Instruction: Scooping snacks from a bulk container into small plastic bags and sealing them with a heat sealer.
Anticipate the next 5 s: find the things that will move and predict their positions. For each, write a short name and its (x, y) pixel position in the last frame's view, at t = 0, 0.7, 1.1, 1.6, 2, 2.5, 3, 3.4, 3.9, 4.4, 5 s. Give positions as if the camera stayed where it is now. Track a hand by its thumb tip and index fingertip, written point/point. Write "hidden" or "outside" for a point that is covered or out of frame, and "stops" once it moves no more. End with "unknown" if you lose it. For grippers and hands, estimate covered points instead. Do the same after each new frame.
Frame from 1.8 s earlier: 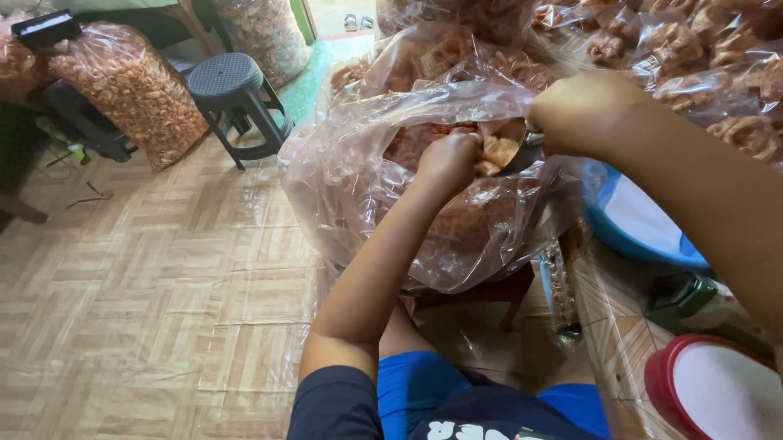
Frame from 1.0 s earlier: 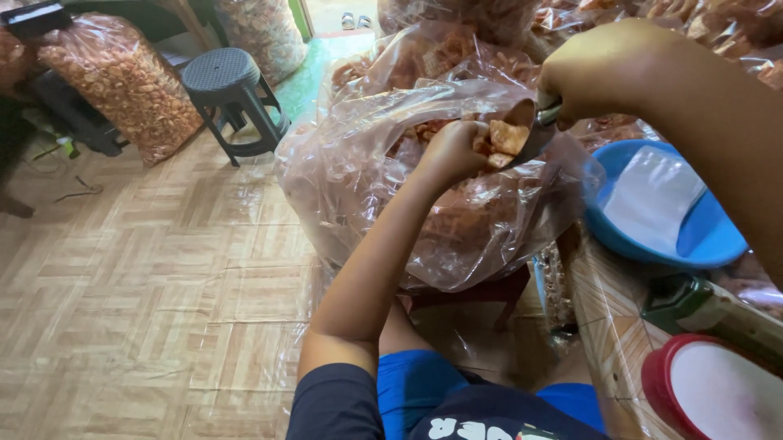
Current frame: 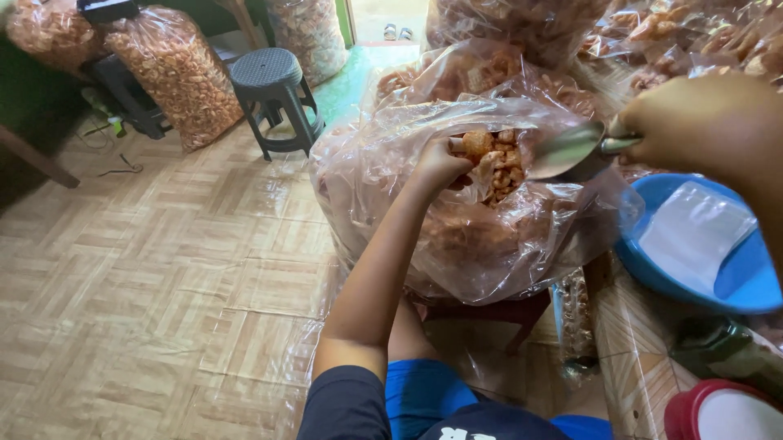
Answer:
metal scoop: (575, 150) (503, 182) stops
small clear plastic snack bag: (475, 159) (480, 159) (489, 173) (497, 160) (513, 166) (517, 177) (479, 149) (397, 185) (403, 212) (417, 209) (532, 230)
left hand: (470, 165)/(474, 159) (476, 171)/(473, 155) (485, 173)/(489, 154) (481, 140)/(494, 126) (513, 118)/(520, 81) (533, 174)/(532, 149) (487, 181)/(484, 135) (416, 204)/(395, 176) (418, 234)/(400, 203) (439, 244)/(408, 186) (528, 273)/(519, 201)
right hand: (625, 154)/(637, 169) (507, 163)/(521, 156) (498, 171)/(494, 156) (517, 171)/(501, 127) (537, 121)/(528, 49) (546, 114)/(540, 100) (542, 119)/(598, 140) (473, 238)/(467, 233) (456, 174)/(466, 167) (460, 181)/(467, 170) (601, 207)/(621, 139)

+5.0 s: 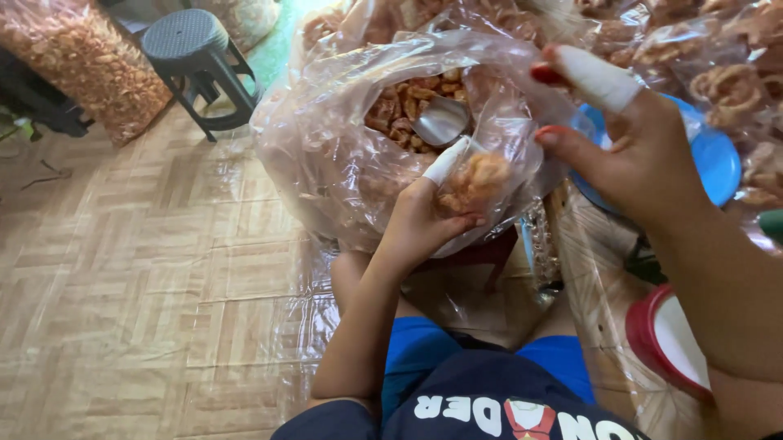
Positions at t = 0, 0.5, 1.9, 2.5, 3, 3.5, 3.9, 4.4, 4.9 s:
small clear plastic snack bag: (480, 174) (746, 257) outside (726, 272) (781, 328) (766, 312) (757, 315) (757, 319) (766, 317)
left hand: (482, 219)/(463, 145) (732, 314)/(737, 214) outside (655, 200)/(667, 173) (745, 241)/(764, 235) (752, 231)/outside (752, 218)/(744, 206) outside outside
right hand: (541, 137)/(555, 55) outside outside (742, 198)/(707, 176) outside outside outside outside outside

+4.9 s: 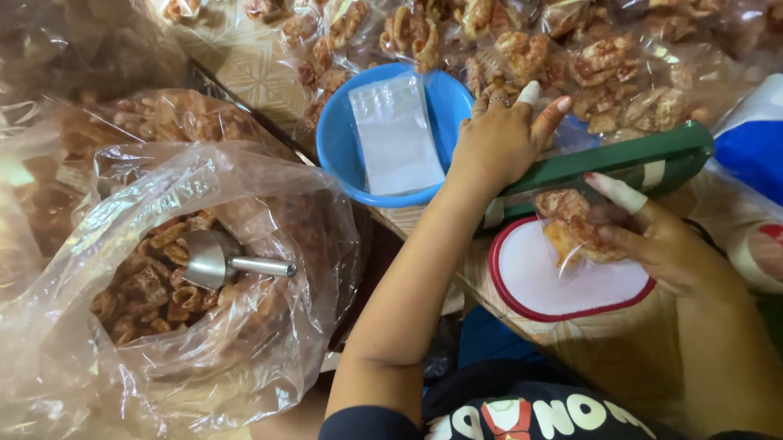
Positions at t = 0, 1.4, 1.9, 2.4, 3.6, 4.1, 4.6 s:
small clear plastic snack bag: hidden hidden (387, 129) (393, 135) (351, 186) (279, 300) outside
green heat sealer: (587, 171) (488, 281) stops
left hand: (566, 107)/(538, 98) (495, 89)/(480, 48) (441, 172)/(428, 154) (420, 183)/(427, 171) (357, 209)/(343, 193) (292, 314)/(266, 290) outside

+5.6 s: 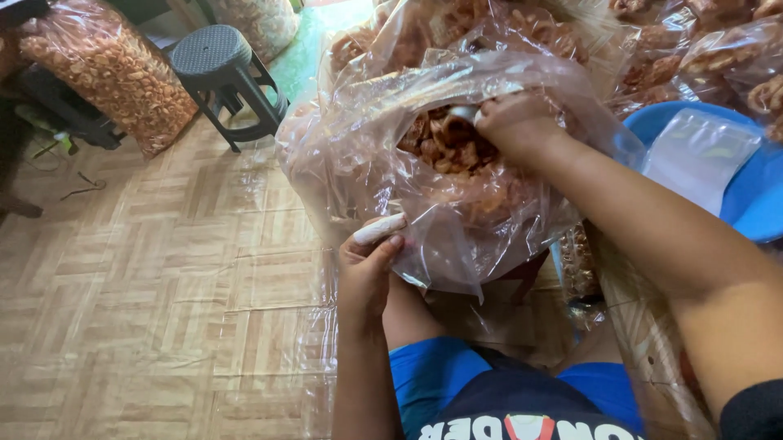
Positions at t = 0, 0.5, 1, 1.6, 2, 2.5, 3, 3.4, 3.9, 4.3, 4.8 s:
metal scoop: (467, 116) (467, 148) (441, 151) (506, 131) (551, 140) (591, 151) (583, 147) (558, 137) (565, 117) (504, 135) (568, 179)
small clear plastic snack bag: (438, 244) (417, 234) (421, 200) (422, 146) (471, 168) (491, 159) (497, 157) (489, 152) (470, 132) (458, 131) (460, 130)
left hand: (400, 236)/(397, 217) (383, 231)/(376, 211) (390, 201)/(381, 183) (378, 163)/(384, 140) (468, 163)/(476, 149) (473, 171)/(491, 131) (486, 162)/(495, 154) (485, 157)/(494, 144) (443, 147)/(443, 141) (456, 139)/(457, 116) (460, 124)/(456, 121)
right hand: (509, 136)/(495, 133) (513, 154)/(510, 147) (472, 174)/(473, 157) (528, 164)/(538, 140) (568, 175)/(575, 144) (620, 193)/(623, 157) (630, 164)/(614, 143) (588, 144)/(578, 142) (598, 111)/(604, 118) (506, 148)/(510, 133) (480, 134)/(485, 124)

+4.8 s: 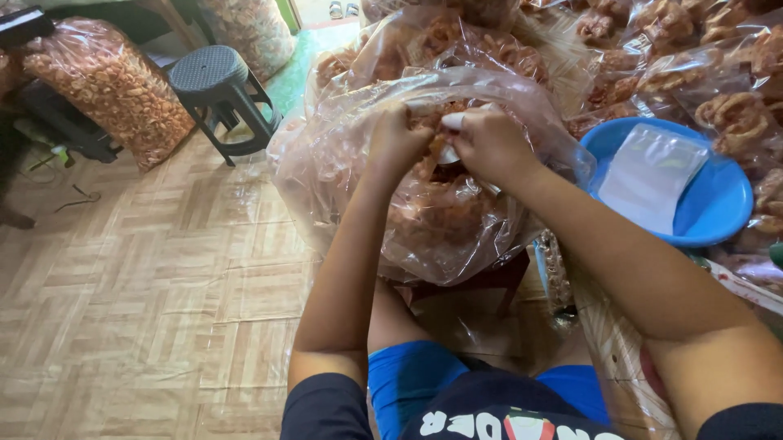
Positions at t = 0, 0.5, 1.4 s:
small clear plastic snack bag: (431, 139) (463, 127) (763, 310)
left hand: (430, 134)/(428, 131) (436, 66)/(443, 34) (731, 333)/(769, 271)
right hand: (448, 142)/(453, 133) (487, 87)/(489, 55) outside

